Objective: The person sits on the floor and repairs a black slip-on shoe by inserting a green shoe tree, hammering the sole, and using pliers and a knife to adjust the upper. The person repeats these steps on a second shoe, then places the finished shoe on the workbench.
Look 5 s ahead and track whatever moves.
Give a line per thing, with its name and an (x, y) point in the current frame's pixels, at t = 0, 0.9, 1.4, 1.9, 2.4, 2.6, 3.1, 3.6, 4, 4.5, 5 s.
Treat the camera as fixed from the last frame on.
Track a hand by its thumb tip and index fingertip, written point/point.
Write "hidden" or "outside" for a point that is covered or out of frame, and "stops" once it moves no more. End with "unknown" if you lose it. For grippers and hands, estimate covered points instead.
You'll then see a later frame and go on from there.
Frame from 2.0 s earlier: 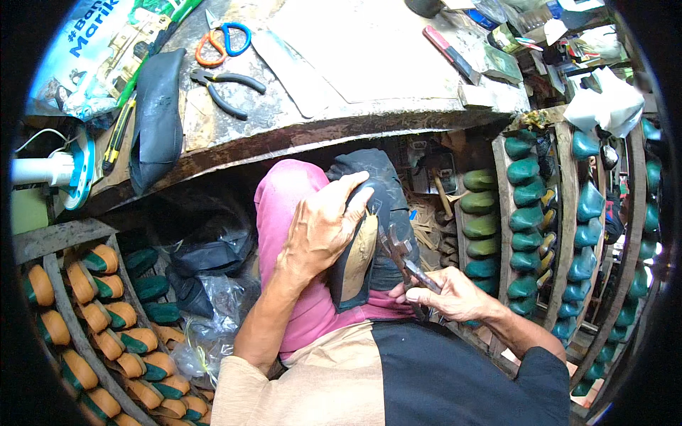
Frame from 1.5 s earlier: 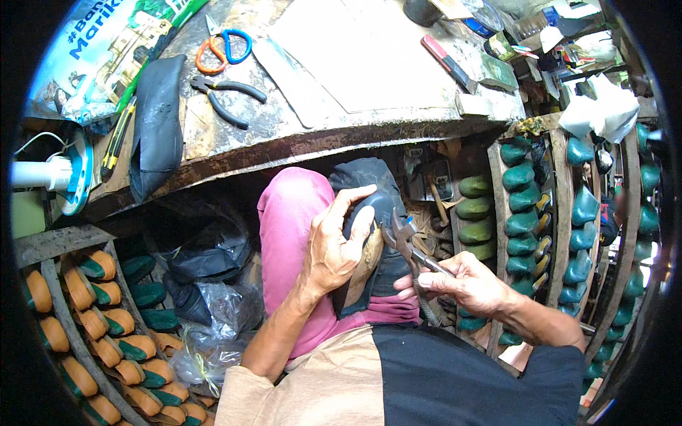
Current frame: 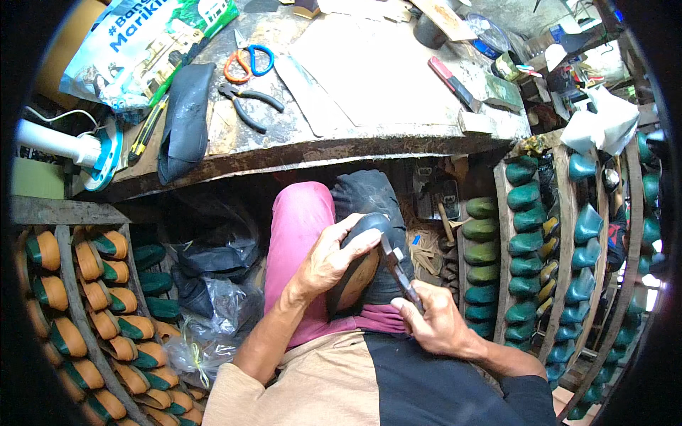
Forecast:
black slip-on shoe on green last: (357, 261) (367, 249) (364, 257) (357, 260) (369, 277) (372, 279) (374, 290) (393, 279) (387, 271) (340, 254) (345, 253)
metal lasting pliers: (401, 277) (392, 285) (392, 279) (402, 324) (428, 258) (430, 262) (413, 284) (438, 261) (418, 255) (430, 97) (378, 60)
left hand: (377, 236)/(382, 223) (386, 236)/(392, 216) (390, 224)/(394, 223) (379, 226)/(383, 222) (393, 280)/(392, 258) (397, 281)/(395, 254) (399, 292)/(400, 266) (411, 280)/(414, 258) (406, 270)/(410, 251) (352, 196)/(361, 197) (363, 200)/(373, 197)
right hand: (395, 305)/(411, 310) (386, 310)/(400, 310) (386, 308)/(399, 307) (409, 343)/(408, 343) (421, 305)/(435, 315) (430, 306)/(442, 314) (421, 316)/(436, 323) (432, 303)/(446, 310) (422, 287)/(441, 290) (412, 113)/(414, 115) (377, 74)/(380, 71)

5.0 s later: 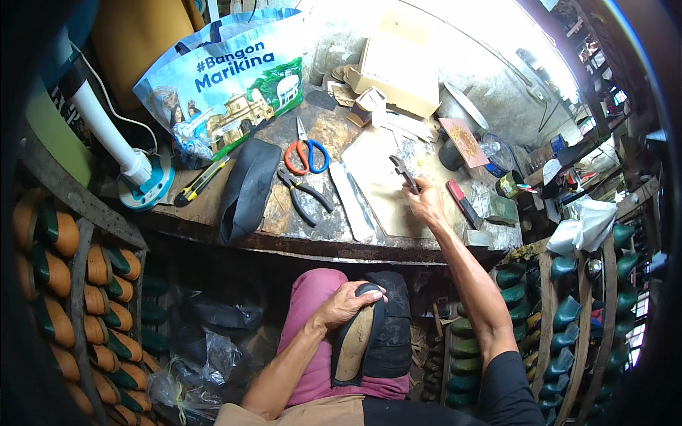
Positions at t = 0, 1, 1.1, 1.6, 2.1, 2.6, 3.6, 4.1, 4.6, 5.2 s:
black slip-on shoe on green last: (356, 335) (358, 337) (359, 337) (374, 343) (380, 347) (377, 344) (373, 346) (368, 344) stops
metal lasting pliers: (407, 177) (385, 159) (382, 160) (431, 284) (436, 300) (445, 314) (452, 331) (443, 333) (441, 324) (418, 334)
left hand: (380, 294)/(386, 293) (387, 301)/(391, 298) (388, 302)/(392, 299) (403, 321)/(404, 314) (411, 327)/(409, 318) (406, 323)/(405, 315) (400, 320)/(401, 312) (397, 318)/(394, 309) (394, 326)/(392, 308) (390, 333)/(389, 311)
right hand: (405, 189)/(407, 186) (389, 170)/(393, 165) (389, 173)/(395, 167) (408, 300)/(409, 305) (409, 314)/(411, 317) (417, 336)/(420, 323) (429, 352)/(444, 319) (424, 356)/(437, 322) (417, 356)/(431, 322) (401, 358)/(413, 325)

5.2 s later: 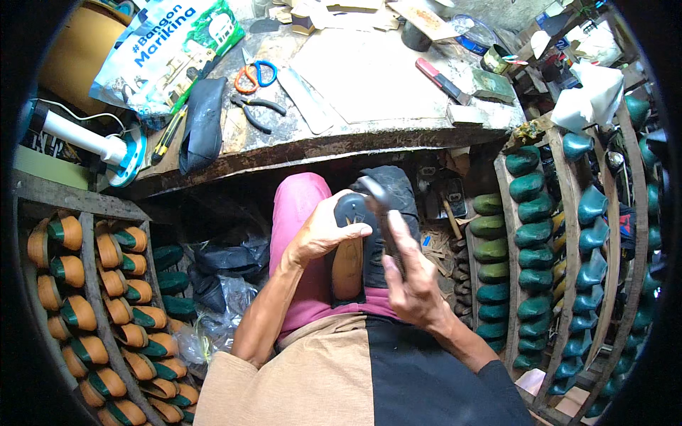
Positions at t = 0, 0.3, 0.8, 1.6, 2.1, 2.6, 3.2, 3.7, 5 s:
black slip-on shoe on green last: (350, 245) (349, 242) (375, 232) (387, 235) (387, 230) (381, 233) (379, 238) (385, 254) (340, 240)
metal lasting pliers: (384, 218) (427, 177) (431, 114) stops
wooden-handled cobbler's hammer: (450, 216) (450, 216) (450, 216) (450, 216) (451, 210) (453, 200) (472, 214) (502, 192) (454, 207)
left hand: (373, 230)/(371, 206) (367, 242)/(358, 206) (391, 252)/(381, 203) (384, 238)/(369, 174) (399, 227)/(373, 200) (391, 228)/(369, 205) (388, 241)/(368, 209) (392, 259)/(373, 223) (360, 194)/(347, 204)
right hand: (386, 258)/(387, 213) (426, 209)/(433, 170) (432, 132)/(435, 111) (438, 262)/(439, 260) (439, 233)/(452, 220) (435, 214)/(438, 223) (442, 248)/(444, 251) (465, 235)/(473, 240) (439, 226)/(457, 218)

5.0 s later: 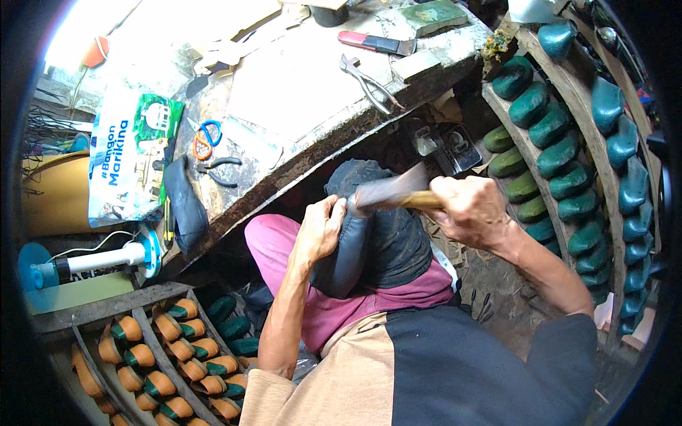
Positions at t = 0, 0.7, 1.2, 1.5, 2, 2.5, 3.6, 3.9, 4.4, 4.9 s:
black slip-on shoe on green last: (343, 250) (348, 241) (368, 245) (374, 247) (383, 259) (377, 285) (382, 245) (380, 240) (327, 235) (345, 240)
wooden-handled cobbler's hammer: (410, 198) (418, 198) (431, 210) (434, 209) (429, 211) (465, 189) (467, 170) stops
left hand: (343, 200)/(339, 213) (341, 204)/(336, 216) (357, 223)/(353, 219) (375, 246)/(356, 219) (387, 261)/(363, 230) (408, 307)/(394, 270) (391, 234)/(375, 229) (390, 226)/(375, 221) (321, 216)/(329, 209) (307, 218)/(329, 213)
right hand: (424, 208)/(441, 193) (428, 215)/(445, 216) (435, 232)/(446, 224) (443, 232)/(458, 231) (444, 237)/(454, 229) (461, 201)/(464, 206) (454, 171)/(458, 165) (444, 173)/(449, 165) (359, 224)/(357, 206) (341, 202)/(337, 214)

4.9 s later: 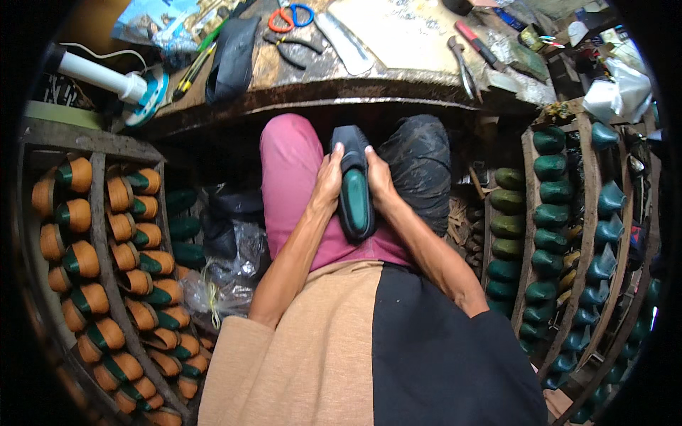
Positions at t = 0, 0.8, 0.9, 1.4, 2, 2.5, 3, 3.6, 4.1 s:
black slip-on shoe on green last: (354, 183) (357, 185) (358, 183) (359, 182) (357, 179) (384, 198) (388, 197) (382, 196) (373, 198)
left hand: (335, 143)/(353, 150) (337, 150)/(350, 154) (336, 147)/(353, 154) (337, 134)/(345, 145) (374, 170)/(355, 143) (411, 205)/(389, 157) (408, 201)/(400, 165) (402, 197)/(390, 165) (337, 176)/(344, 167)
right hand: (369, 147)/(355, 157) (366, 152)/(351, 165) (367, 151)/(353, 164) (367, 151)/(355, 160) (362, 152)/(351, 161) (397, 181)/(377, 179) (399, 185)/(380, 179) (394, 181)/(374, 179) (400, 220)/(393, 178)

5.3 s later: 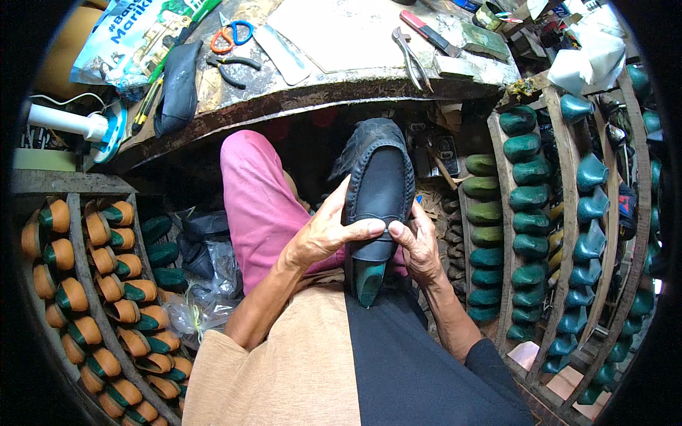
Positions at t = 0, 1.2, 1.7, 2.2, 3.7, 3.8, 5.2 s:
black slip-on shoe on green last: (377, 218) (373, 211) (363, 198) (314, 195) (247, 105) (240, 96) (228, 66)
left hand: (384, 227)/(379, 176) (358, 199)/(363, 188) (340, 193)/(349, 173) (287, 186)/(300, 178) (267, 117)/(235, 96) (256, 101)/(231, 83) (182, 84)/(162, 82)
right hand: (392, 222)/(389, 194) (402, 202)/(392, 198) (393, 194)/(384, 179) (315, 223)/(337, 179) (330, 223)/(329, 197) (329, 223)/(328, 197) (361, 210)/(357, 196)

